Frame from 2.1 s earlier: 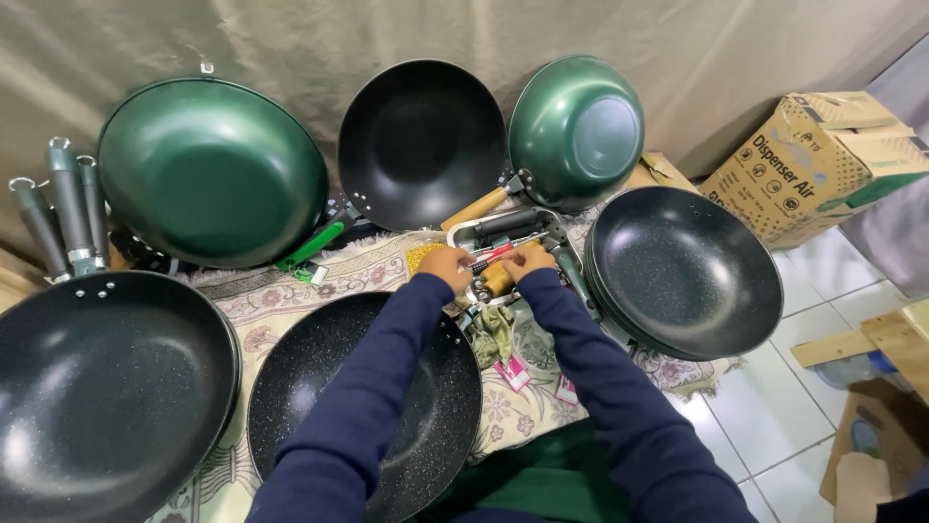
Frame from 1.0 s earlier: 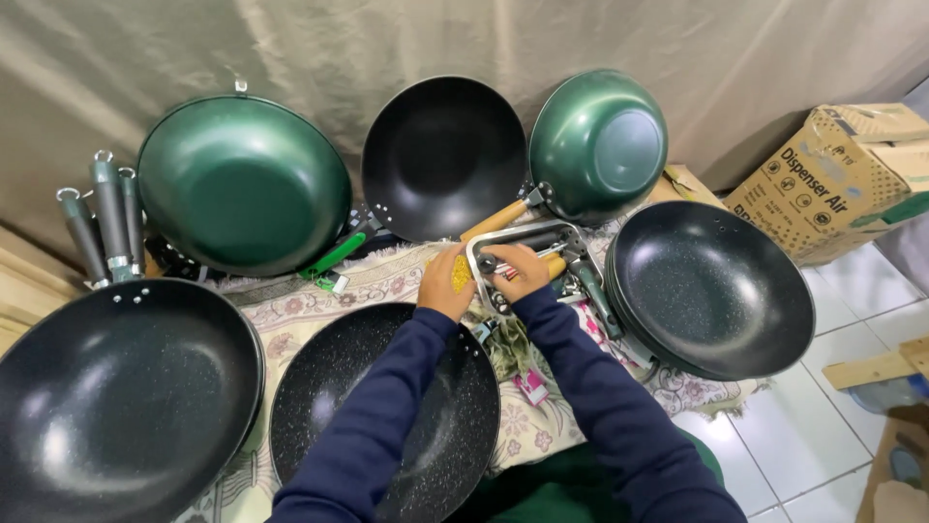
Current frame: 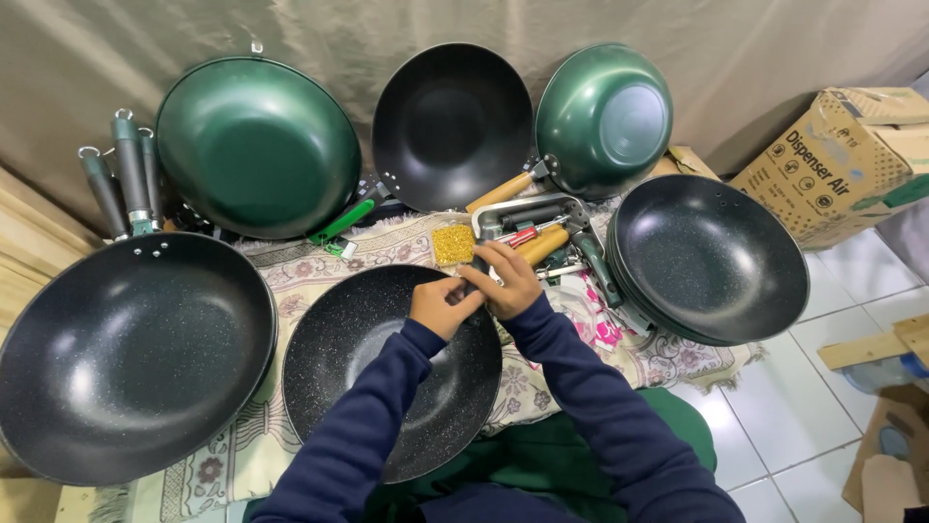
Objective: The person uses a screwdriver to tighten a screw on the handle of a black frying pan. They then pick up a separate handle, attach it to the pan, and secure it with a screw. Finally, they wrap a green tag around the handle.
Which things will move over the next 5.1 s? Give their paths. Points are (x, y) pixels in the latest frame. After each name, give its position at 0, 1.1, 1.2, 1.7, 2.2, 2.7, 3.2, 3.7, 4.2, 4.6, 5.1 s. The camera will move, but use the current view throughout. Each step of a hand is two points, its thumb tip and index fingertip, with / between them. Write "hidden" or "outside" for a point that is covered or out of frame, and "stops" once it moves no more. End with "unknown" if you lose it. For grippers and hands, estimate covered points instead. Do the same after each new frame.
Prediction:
black speckled wok: (392, 373) (390, 408) stops
dark grey handle grip: (473, 272) (517, 256) (516, 254) (510, 256) (506, 255) (502, 256) stops
left hand: (482, 296)/(471, 291) (447, 307)/(431, 292) (454, 308)/(442, 289) (483, 293)/(466, 285) (484, 292)/(466, 283) (485, 291)/(466, 277) (485, 291)/(468, 277) (488, 286)/(469, 281) (490, 284)/(467, 279) (520, 285)/(509, 263) (555, 297)/(549, 271)
right hand: (473, 279)/(459, 266) (510, 251)/(550, 233) (509, 254)/(552, 234) (506, 262)/(550, 238) (499, 260)/(540, 231) (493, 260)/(535, 226) (488, 265)/(527, 226) (484, 273)/(525, 232) (569, 277)/(553, 267) (562, 279)/(549, 270) (557, 277)/(552, 274)

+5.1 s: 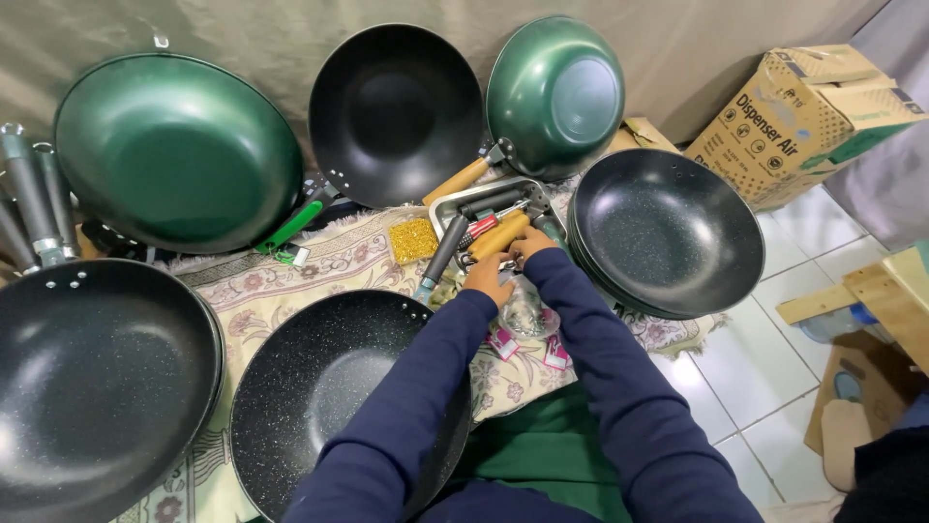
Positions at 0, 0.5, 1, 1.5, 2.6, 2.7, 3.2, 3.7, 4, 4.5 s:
black speckled wok: (351, 413) (351, 413) (351, 413) (351, 413) (351, 413) (351, 413) (359, 415) (359, 442) stops
dark grey handle grip: (446, 248) (446, 248) (446, 248) (446, 248) (446, 248) (446, 248) (449, 247) (445, 271) stops
eye bolt with green end cap: hidden hidden (570, 210) (494, 247) (483, 255) (500, 244) (523, 236) (544, 185) (529, 185) (472, 220)
left hand: (516, 283)/(508, 257) (514, 281)/(507, 256) (497, 277)/(499, 255) (472, 281)/(474, 282) (472, 277)/(474, 289) (460, 271)/(463, 280) (452, 279)/(425, 281) (449, 305)/(425, 299) stops
right hand: (518, 262)/(512, 260) (522, 257)/(518, 245) (549, 213)/(559, 211) (486, 245)/(493, 230) (470, 262)/(480, 228) (486, 249)/(498, 220) (520, 226)/(535, 213) (530, 178)/(558, 163) (514, 178)/(540, 163) (458, 214)/(474, 195)

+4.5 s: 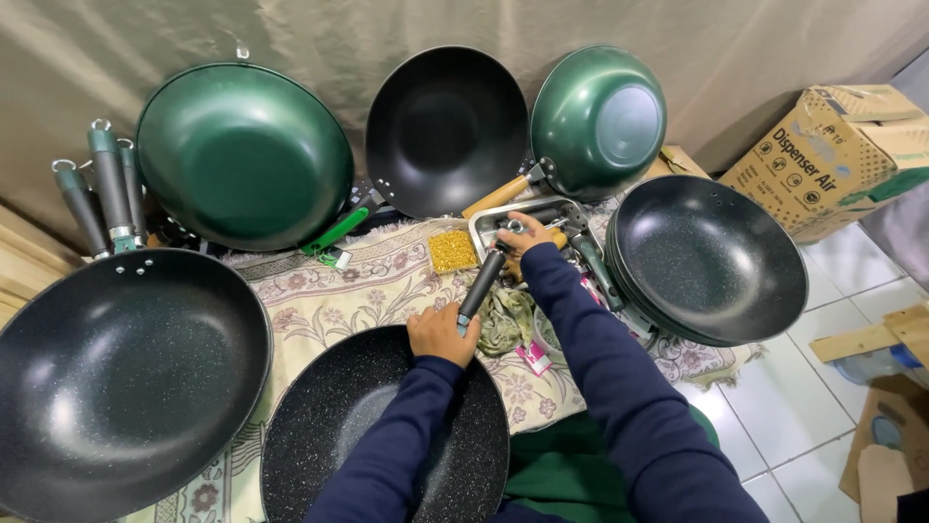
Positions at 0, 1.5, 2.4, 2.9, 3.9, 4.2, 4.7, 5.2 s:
left hand: (477, 318)/(458, 314) (477, 318)/(459, 316) (475, 318)/(457, 320) (488, 302)/(465, 309) stops
right hand: (495, 229)/(511, 212) (522, 221)/(514, 222) (527, 225)/(498, 213) (508, 223)/(502, 217) (531, 229)/(500, 218) (521, 226)/(503, 219) (529, 231)/(500, 221) (531, 232)/(499, 222)

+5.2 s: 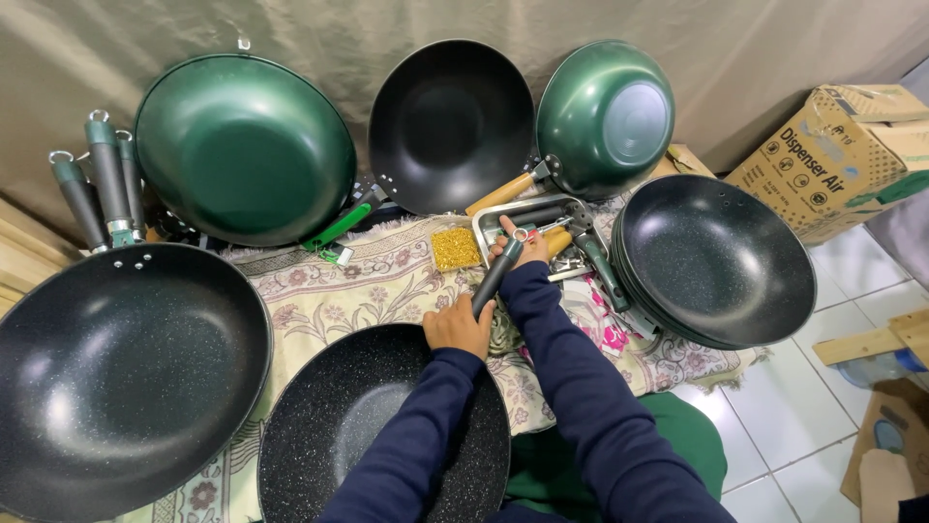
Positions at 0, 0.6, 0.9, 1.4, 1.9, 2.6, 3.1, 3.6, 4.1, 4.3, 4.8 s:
right hand: (536, 228)/(504, 217) (515, 228)/(511, 217) (531, 224)/(504, 217) (528, 224)/(511, 223) (536, 224)/(505, 217) (518, 231)/(515, 218) (535, 228)/(506, 219) (530, 230)/(504, 217) (517, 232)/(513, 221) (533, 222)/(506, 217) (530, 222)/(510, 222)

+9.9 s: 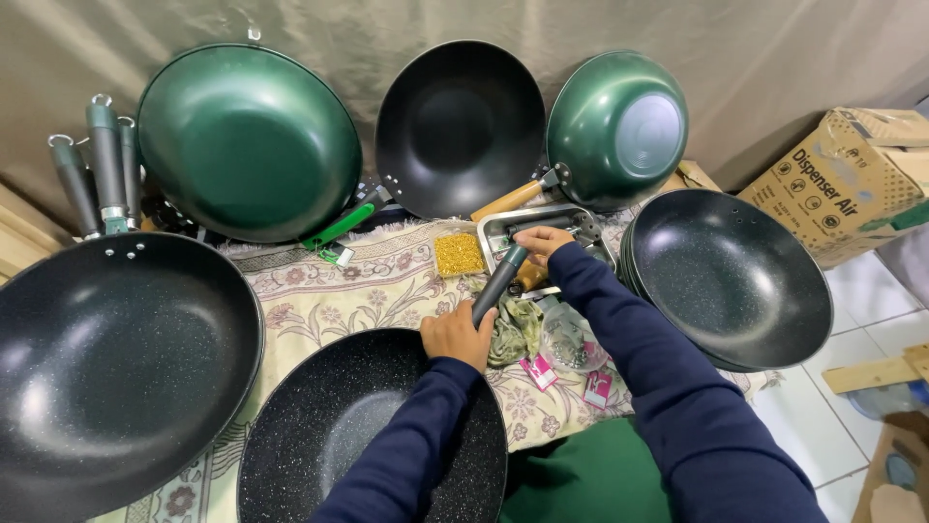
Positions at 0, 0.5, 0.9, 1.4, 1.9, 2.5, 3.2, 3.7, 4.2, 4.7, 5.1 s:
dark grey handle grip: (493, 288) (493, 287) (493, 287) (494, 287) (494, 287) (494, 287) (493, 286) (494, 287) (493, 287) (488, 288) (469, 304)
left hand: (493, 311)/(471, 315) (493, 311)/(471, 314) (493, 312)/(471, 313) (493, 312)/(472, 315) (493, 312)/(472, 316) (494, 313)/(472, 316) (493, 312)/(471, 315) (492, 312)/(472, 317) (491, 312)/(472, 318) (488, 311)/(465, 313) (452, 274)/(444, 279)
right hand: (516, 241)/(517, 235) (524, 234)/(517, 224) (525, 239)/(518, 230) (517, 238)/(516, 229) (534, 238)/(524, 226) (526, 243)/(521, 239) (530, 244)/(517, 227) (529, 241)/(517, 229) (528, 238)/(519, 231) (515, 226)/(517, 219) (450, 247)/(444, 248)

